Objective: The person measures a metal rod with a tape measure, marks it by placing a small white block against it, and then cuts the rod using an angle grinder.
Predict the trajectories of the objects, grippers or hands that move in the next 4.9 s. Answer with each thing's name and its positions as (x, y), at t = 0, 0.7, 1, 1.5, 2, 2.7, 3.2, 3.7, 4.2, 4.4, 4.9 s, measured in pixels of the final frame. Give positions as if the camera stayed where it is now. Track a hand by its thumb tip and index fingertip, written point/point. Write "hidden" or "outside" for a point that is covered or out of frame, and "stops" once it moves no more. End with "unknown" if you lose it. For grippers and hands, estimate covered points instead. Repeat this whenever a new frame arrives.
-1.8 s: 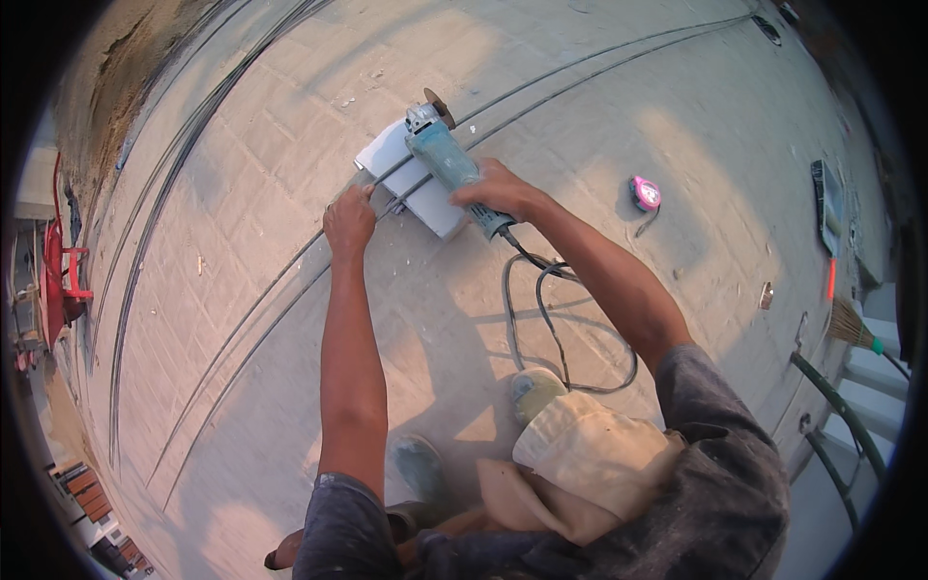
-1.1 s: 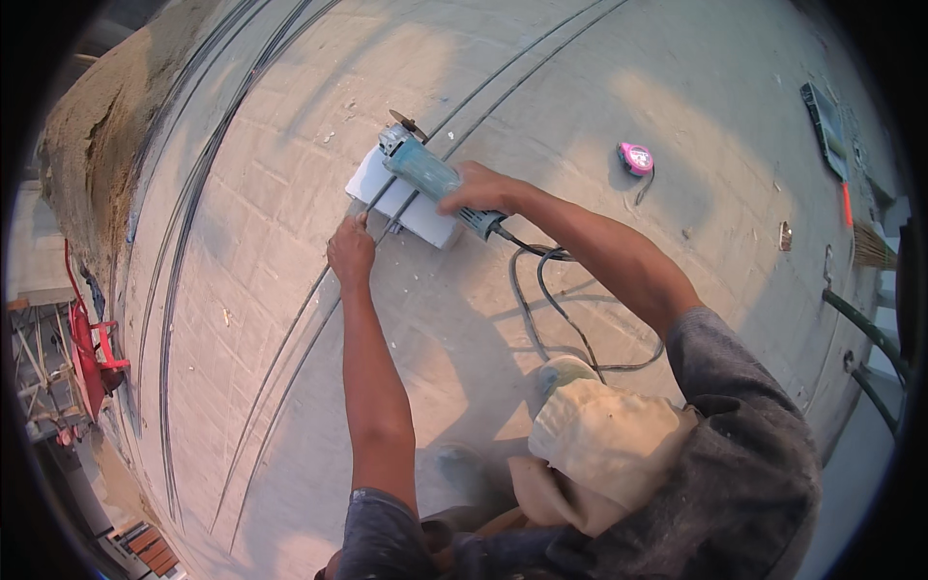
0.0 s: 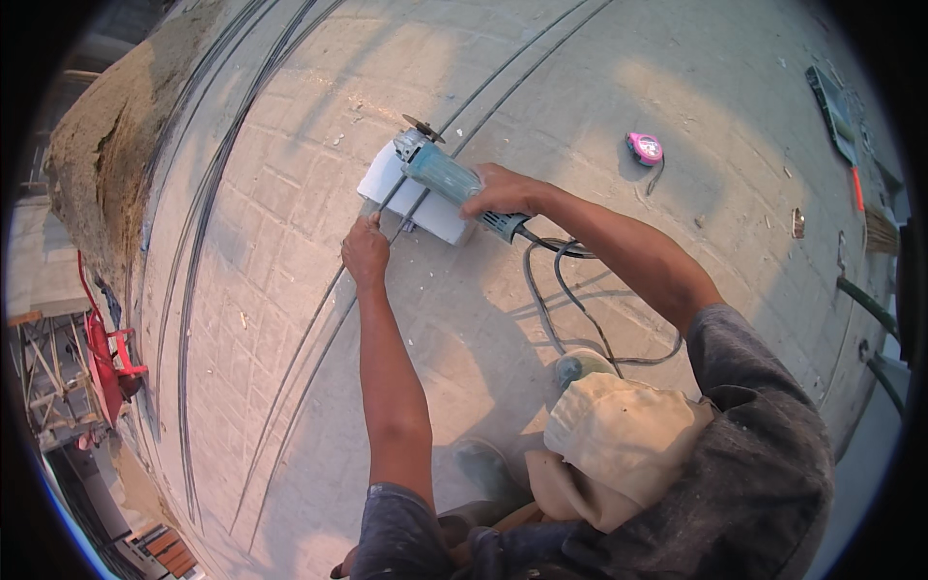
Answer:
teal angle grinder: (448, 178) (448, 176) (444, 172) (448, 172) (448, 176) (447, 176) (442, 171) (443, 171) (444, 172) (445, 173) (421, 183)
right hand: (462, 213)/(465, 196) (463, 215)/(465, 195) (460, 208)/(463, 188) (463, 209)/(466, 188) (462, 214)/(465, 192) (461, 211)/(462, 192) (457, 210)/(458, 185) (457, 207)/(458, 185) (457, 207)/(461, 188) (458, 206)/(460, 188) (443, 223)/(436, 190)

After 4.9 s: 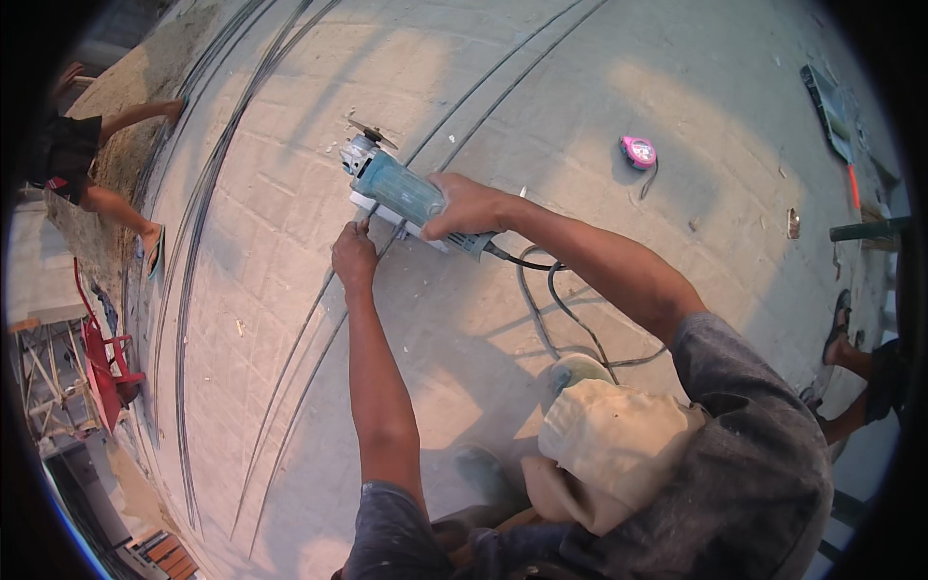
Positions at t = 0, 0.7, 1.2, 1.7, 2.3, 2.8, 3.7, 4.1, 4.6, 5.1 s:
teal angle grinder: (406, 194) (444, 197) (438, 212) (442, 208) (440, 222) (450, 202) (448, 207) (441, 211) (454, 200) (452, 199)
long thin metal rod: (373, 210) (366, 182) stops
long thin metal rod: (396, 233) (401, 211) (408, 215) (410, 211) (393, 206) (390, 208) (381, 220) (389, 208) (408, 203) (397, 212)
left hand: (362, 220)/(363, 231) (379, 227)/(373, 235) (389, 237)/(384, 241) (389, 240)/(384, 245) (392, 245)/(390, 246) (390, 246)/(387, 249) (387, 247)/(385, 252) (384, 251)/(385, 257) (384, 243)/(383, 248) (389, 242)/(386, 246)
right hand: (429, 235)/(422, 200) (468, 239)/(466, 206) (465, 250)/(457, 215) (469, 246)/(465, 208) (466, 257)/(460, 218) (469, 242)/(468, 208) (467, 245)/(467, 212) (465, 248)/(464, 213) (467, 243)/(468, 211) (472, 239)/(471, 208)

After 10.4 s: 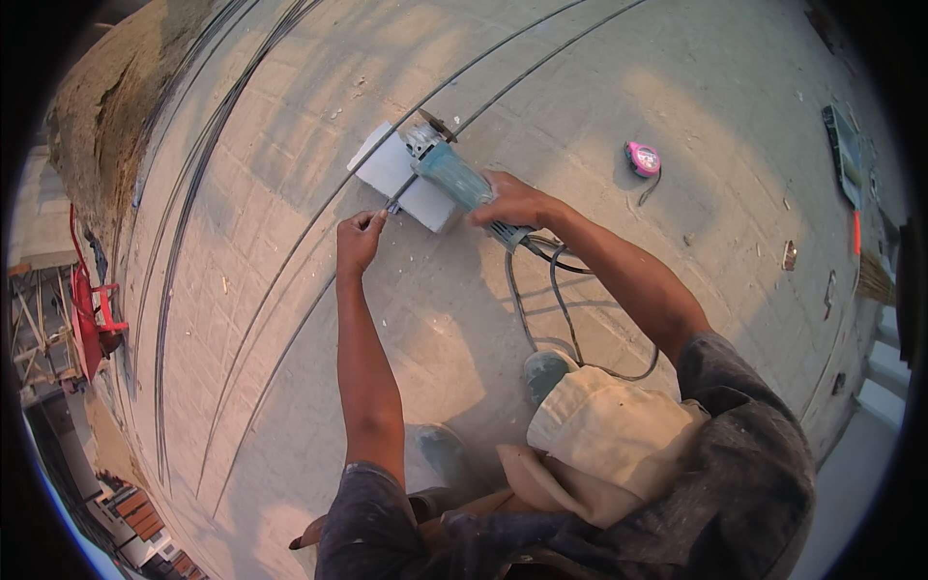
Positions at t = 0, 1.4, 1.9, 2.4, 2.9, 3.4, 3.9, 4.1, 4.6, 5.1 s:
teal angle grinder: (458, 178) (466, 142) (483, 159) (522, 141) (731, 204) (747, 212) (743, 217) (731, 210) (551, 47) (551, 47)
left hand: (385, 211)/(381, 221) (520, 234)/(511, 211) (549, 240)/(539, 215) (539, 253)/(532, 233) (255, 234)/(248, 229) (235, 288)/(230, 289) (239, 312)/(233, 314) (256, 288)/(252, 291) (285, 254)/(275, 245) (307, 264)/(296, 251)
right hand: (472, 223)/(472, 190) (470, 172)/(464, 148) (509, 185)/(494, 157) (514, 188)/(515, 147) (679, 238)/(708, 214) (690, 241)/(728, 226) (689, 246)/(726, 231) (689, 241)/(725, 225) (665, 146)/(674, 123) (465, 58)/(478, 55)

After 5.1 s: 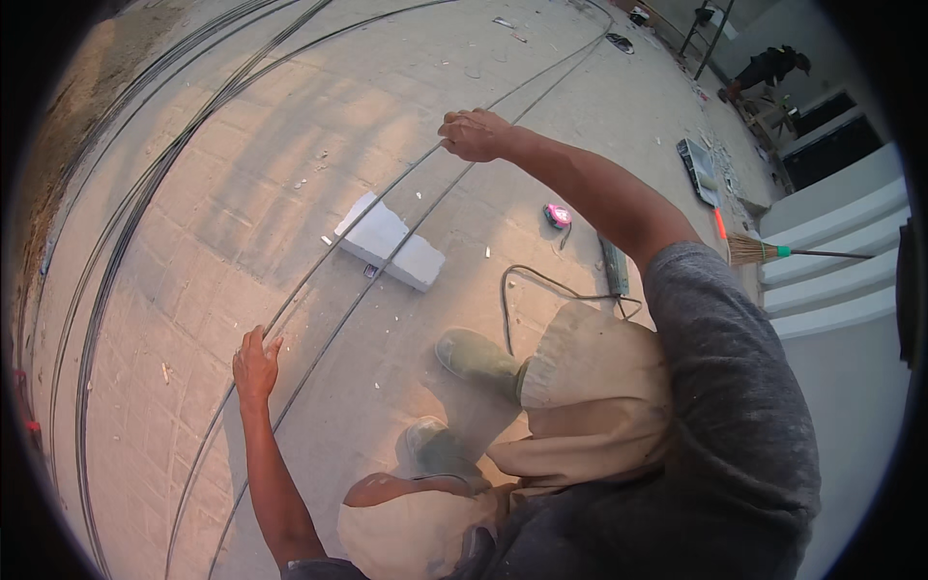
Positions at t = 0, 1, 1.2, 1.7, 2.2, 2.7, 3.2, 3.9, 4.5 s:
long thin metal rod: (360, 216) (328, 254) (324, 290) (265, 125) (264, 93) (283, 152) (280, 153) (235, 131) (289, 269)
left hand: (279, 338)/(262, 326) (237, 385)/(220, 383) (251, 405)/(239, 413) (139, 361)/(138, 384) (153, 342)/(151, 367) (184, 359)/(179, 377) (143, 360)/(137, 381) (159, 290)/(151, 319) (218, 365)/(210, 379)
right hand: (450, 142)/(455, 140) (430, 167)/(436, 161) (435, 170)/(440, 165) (389, 37)/(410, 33) (387, 5)/(409, 9) (377, 67)/(399, 64) (379, 82)/(398, 78) unknown

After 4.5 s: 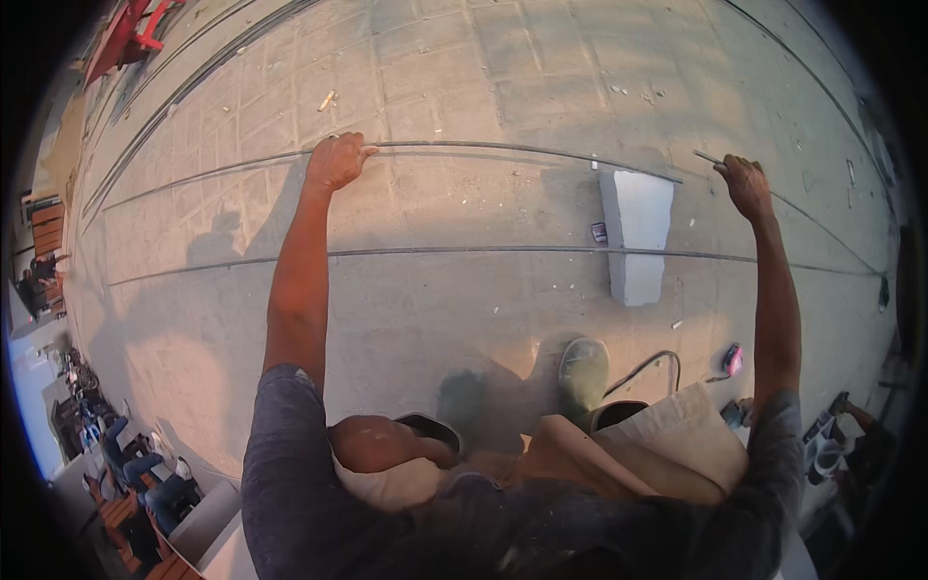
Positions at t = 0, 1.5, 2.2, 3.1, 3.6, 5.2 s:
long thin metal rod: (536, 149) (559, 147) stops
long thin metal rod: (635, 251) (775, 91) (765, 90) (774, 91) (724, 114) (828, 72)
left hand: (376, 144)/(357, 145) (387, 145)/(372, 152) (364, 130)/(346, 142) (361, 107)/(342, 115) (366, 134)/(349, 143) (383, 84)/(362, 102)
right hand: (720, 166)/(732, 173) (861, 151)/(862, 165) (857, 154)/(860, 170) (866, 169)/(865, 181) (826, 169)/(829, 181) unknown

